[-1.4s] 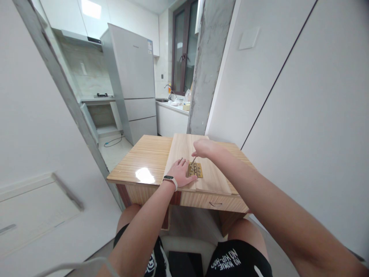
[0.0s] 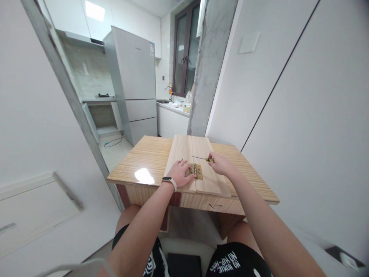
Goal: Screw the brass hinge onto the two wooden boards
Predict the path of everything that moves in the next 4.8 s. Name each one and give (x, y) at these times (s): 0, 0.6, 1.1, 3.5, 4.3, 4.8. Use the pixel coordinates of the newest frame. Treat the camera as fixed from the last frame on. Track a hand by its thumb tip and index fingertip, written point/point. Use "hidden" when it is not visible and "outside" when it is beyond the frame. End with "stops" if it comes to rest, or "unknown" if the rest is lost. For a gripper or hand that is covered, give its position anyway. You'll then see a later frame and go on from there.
yellow and black screwdriver: (206, 159) (219, 172) (217, 167) (207, 159) stops
right hand: (210, 163)/(210, 160) (222, 175)/(222, 173) (220, 164)/(225, 163) (212, 142)/(214, 149) (209, 138)/(213, 149) (206, 139)/(212, 148)

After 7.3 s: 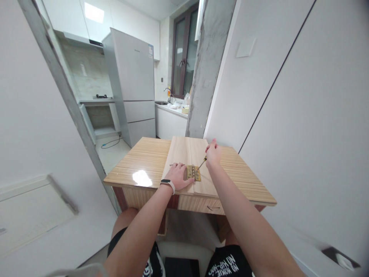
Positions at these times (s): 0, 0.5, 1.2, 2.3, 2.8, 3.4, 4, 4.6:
right hand: (214, 138)/(209, 148) (197, 139)/(205, 149) (204, 139)/(210, 151) (220, 141)/(216, 152) (202, 143)/(205, 154) (204, 154)/(208, 156) (202, 155)/(208, 157) (203, 158)/(207, 157)

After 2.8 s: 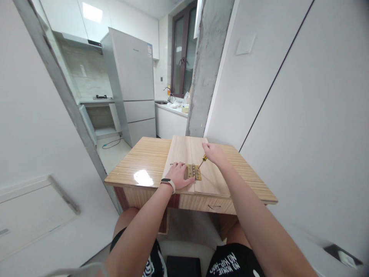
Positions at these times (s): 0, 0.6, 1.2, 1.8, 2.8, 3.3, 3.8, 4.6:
right hand: (202, 142)/(205, 153) (204, 153)/(208, 156) (203, 154)/(209, 156) (203, 158)/(208, 156) (203, 159)/(209, 161) (202, 157)/(210, 160) (205, 159)/(208, 157) (205, 160)/(205, 155)

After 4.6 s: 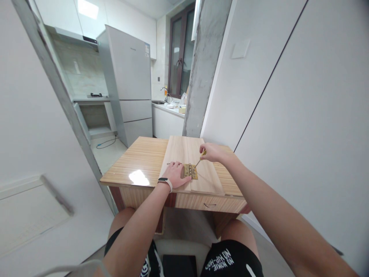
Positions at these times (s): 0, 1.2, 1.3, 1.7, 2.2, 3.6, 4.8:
right hand: (202, 159)/(201, 154) (203, 155)/(202, 153) (202, 156)/(201, 152) (200, 152)/(202, 154) (201, 152)/(205, 157) (207, 161)/(204, 157) (198, 162)/(203, 166)

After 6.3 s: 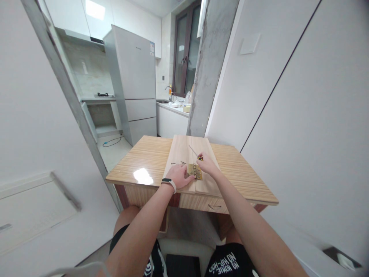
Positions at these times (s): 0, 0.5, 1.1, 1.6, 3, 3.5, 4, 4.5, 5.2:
yellow and black screwdriver: (198, 156) (210, 156) (198, 159) (199, 159) hidden (192, 165) (195, 161) stops
left hand: (195, 177)/(187, 175) (196, 179)/(187, 175) (196, 179)/(187, 175) (196, 179)/(187, 175) (190, 178)/(189, 174) (195, 177)/(187, 175) (195, 165)/(192, 154) (197, 158)/(203, 149) (197, 157)/(203, 152)
right hand: (199, 161)/(198, 158) (212, 150)/(216, 148) (198, 156)/(200, 153) (198, 156)/(200, 153) (191, 152)/(188, 159) (187, 150)/(191, 160) (196, 150)/(194, 155) (205, 152)/(203, 159) (208, 170)/(208, 172)

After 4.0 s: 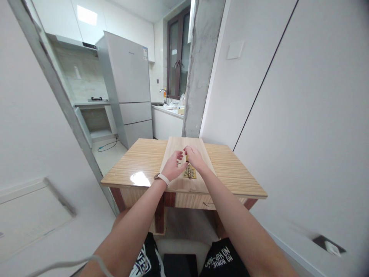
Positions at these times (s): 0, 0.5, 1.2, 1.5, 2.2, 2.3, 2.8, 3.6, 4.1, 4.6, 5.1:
left hand: (187, 163)/(184, 154) (189, 156)/(193, 148) (188, 156)/(194, 151) (189, 155)/(192, 149) (191, 155)/(194, 148) (192, 155)/(194, 148) (191, 154)/(195, 149) (193, 154)/(197, 149) (193, 154)/(199, 148) (192, 154)/(196, 148) (192, 154)/(194, 150)
right hand: (188, 149)/(186, 154) (196, 151)/(195, 158) (201, 169)/(202, 171) stops

